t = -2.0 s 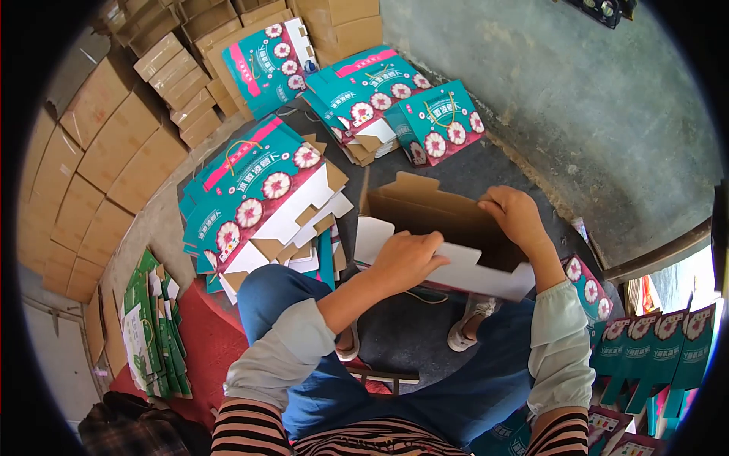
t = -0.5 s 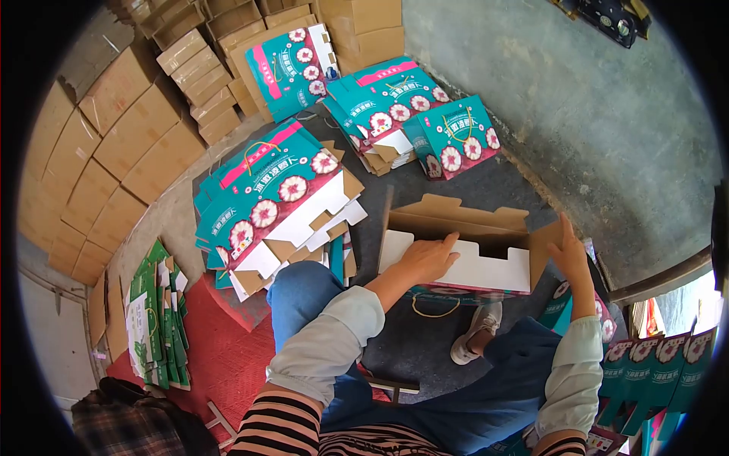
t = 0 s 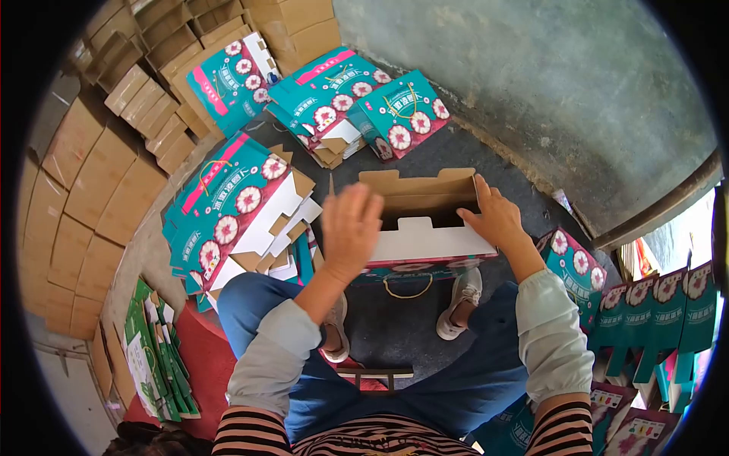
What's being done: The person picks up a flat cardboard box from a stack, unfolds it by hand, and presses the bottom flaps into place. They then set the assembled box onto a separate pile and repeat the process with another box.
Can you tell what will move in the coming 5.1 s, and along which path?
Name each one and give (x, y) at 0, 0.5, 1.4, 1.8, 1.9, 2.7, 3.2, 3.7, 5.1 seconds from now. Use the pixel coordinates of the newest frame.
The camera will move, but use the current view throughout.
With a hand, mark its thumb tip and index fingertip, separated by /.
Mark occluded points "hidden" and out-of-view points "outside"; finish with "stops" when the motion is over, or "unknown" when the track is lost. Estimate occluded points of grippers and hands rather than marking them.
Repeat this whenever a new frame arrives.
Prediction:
teal and pink printed cardboard gift box: (416, 228) (415, 225) (410, 234) (410, 233) (408, 234) (409, 236) (412, 248) (405, 160) (395, 259)
left hand: (375, 219)/(373, 194) (359, 229)/(361, 211) (385, 271)/(368, 229) (374, 268)/(360, 231) (370, 245)/(353, 206) (374, 226)/(356, 198) (323, 211)/(345, 246) (324, 206)/(330, 184) (370, 273)/(342, 267)
right hand: (462, 214)/(481, 176) (453, 192)/(472, 174) (462, 213)/(465, 197) (440, 232)/(442, 188) (440, 234)/(440, 189) (442, 220)/(445, 197) (494, 189)/(476, 219) (508, 178)/(494, 171) (455, 261)/(456, 255)

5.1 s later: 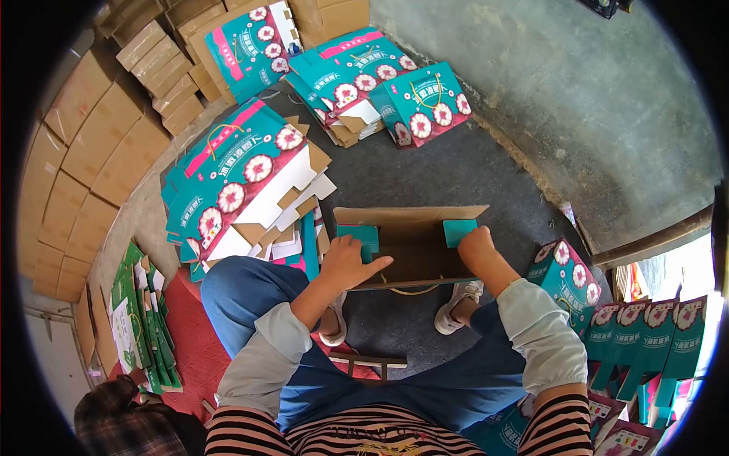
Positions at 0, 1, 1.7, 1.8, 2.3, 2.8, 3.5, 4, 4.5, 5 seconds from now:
left hand: (386, 260)/(355, 250) (337, 258)/(331, 249) (350, 249)/(339, 252) (351, 250)/(339, 249) (368, 268)/(379, 243) (365, 275)/(380, 255) (365, 274)/(378, 256) (365, 273)/(378, 255) (367, 251)/(368, 240) (371, 249)/(358, 247)
right hand: (467, 257)/(469, 251) (473, 225)/(472, 216) (456, 253)/(455, 215) (457, 252)/(455, 215) (457, 253)/(456, 214) (457, 250)/(455, 213) (460, 247)/(462, 245) (452, 264)/(462, 252) (456, 268)/(466, 244) (464, 244)/(476, 233)

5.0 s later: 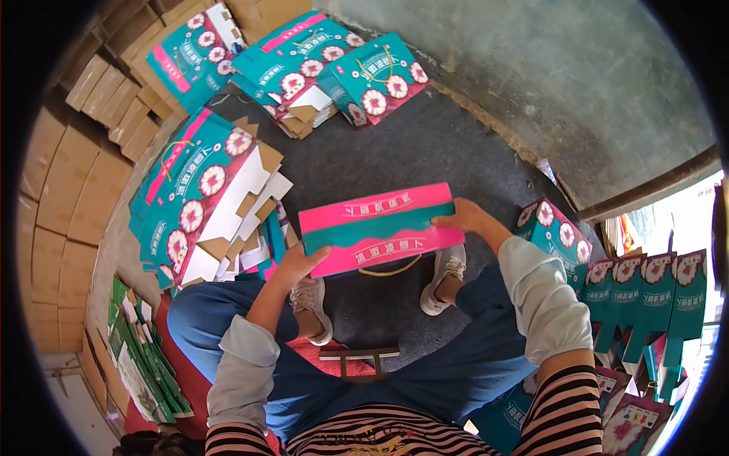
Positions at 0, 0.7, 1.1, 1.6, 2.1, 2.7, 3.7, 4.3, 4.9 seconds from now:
teal and pink printed cardboard gift box: (382, 230) (561, 222) (571, 242) (560, 228) (577, 252) stops
teal and pink printed cardboard gift box: (196, 194) (196, 194) (196, 194) (196, 194) (196, 194) (204, 193) (166, 125) (377, 260) (394, 214)
left hand: (332, 246)/(321, 244) (525, 249)/(523, 218) (535, 271)/(539, 240) (484, 293)/(474, 278) (204, 298)/(190, 280) (234, 239)/(211, 217) (114, 116)/(117, 137) (389, 187)/(396, 175) (342, 182)/(308, 144)
right hand: (433, 224)/(447, 208) (604, 278)/(600, 275) (603, 305)/(596, 298) (594, 226)/(604, 222) (365, 271)/(343, 244) (398, 270)/(394, 245) (407, 246)/(411, 231) (423, 232)/(434, 220) (439, 193)/(435, 202)

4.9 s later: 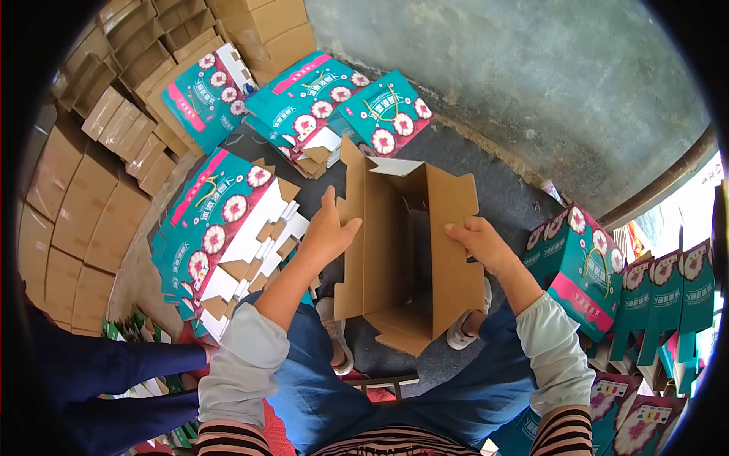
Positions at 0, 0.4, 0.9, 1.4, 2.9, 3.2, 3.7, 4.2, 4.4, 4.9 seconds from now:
teal and pink printed cardboard gift box: (408, 249) (420, 236) (428, 230) (427, 236) (422, 234) (421, 242) (431, 245) (422, 242) (431, 250) (411, 249)
left hand: (359, 223)/(327, 188) (364, 226)/(363, 189) (400, 239)/(400, 197) (402, 235)/(401, 196) (417, 249)/(411, 216) (413, 287)/(408, 257) (437, 322)/(439, 292) (404, 295)/(398, 283) (435, 313)/(438, 292) (396, 312)/(406, 288)
right hand: (447, 228)/(443, 236) (465, 207)/(458, 217) (469, 189)/(472, 194) (412, 339)/(410, 314) (454, 168)/(458, 170) (462, 184)/(466, 190) (449, 188)/(464, 196) (476, 191)/(473, 193) (477, 197)/(475, 196) (478, 201)/(479, 217)

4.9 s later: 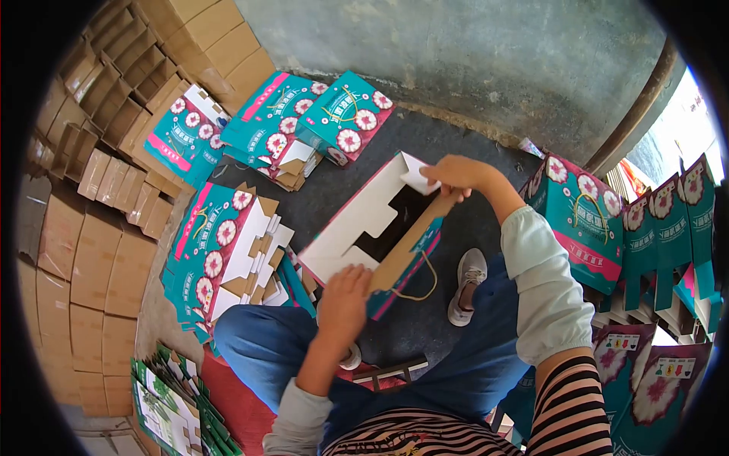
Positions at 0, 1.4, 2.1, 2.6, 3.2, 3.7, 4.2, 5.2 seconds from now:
teal and pink printed cardboard gift box: (379, 234) (369, 227) (381, 233) (365, 192) (380, 243) (377, 241) (380, 238) (375, 247)
left hand: (364, 293)/(368, 270) (364, 280)/(348, 257) (297, 250)/(326, 261) (285, 257)/(301, 251) (320, 271)/(317, 263) (341, 263)/(330, 265) (332, 272)/(330, 269) (333, 267)/(324, 262)
right hand: (423, 171)/(434, 187) (409, 246)/(399, 223) (440, 154)/(432, 183) (460, 149)/(449, 158) (432, 212)/(439, 207) (423, 222)/(429, 217) (420, 179)/(432, 195) (422, 230)/(412, 202)

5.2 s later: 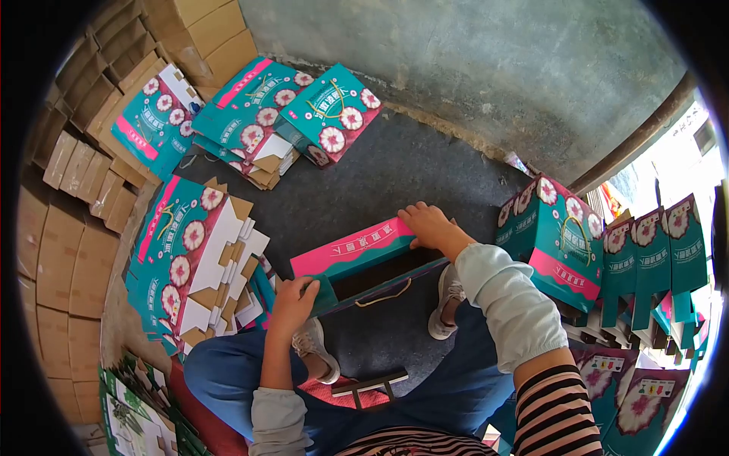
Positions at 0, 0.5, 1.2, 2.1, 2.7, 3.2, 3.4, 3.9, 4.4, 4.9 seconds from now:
teal and pink printed cardboard gift box: (364, 264) (373, 262) (369, 263) (369, 264) (377, 248) (572, 185) (583, 219) (591, 223) (578, 223) (578, 223)
left hand: (320, 288)/(309, 279) (327, 293)/(292, 252) (323, 282)/(293, 251) (304, 270)/(305, 283) (310, 258)/(317, 264) (529, 222)/(511, 186) (556, 256)/(544, 219) (466, 300)/(471, 268) (261, 367)/(221, 343) (222, 336)/(208, 327)
right hand: (413, 247)/(405, 216) (420, 230)/(424, 207) (431, 256)/(436, 229) (428, 254)/(439, 235) (421, 213)/(446, 207) (637, 228)/(626, 225) (626, 263)/(624, 275) (561, 215)/(564, 190) (468, 229)/(458, 194) (386, 301)/(377, 281)

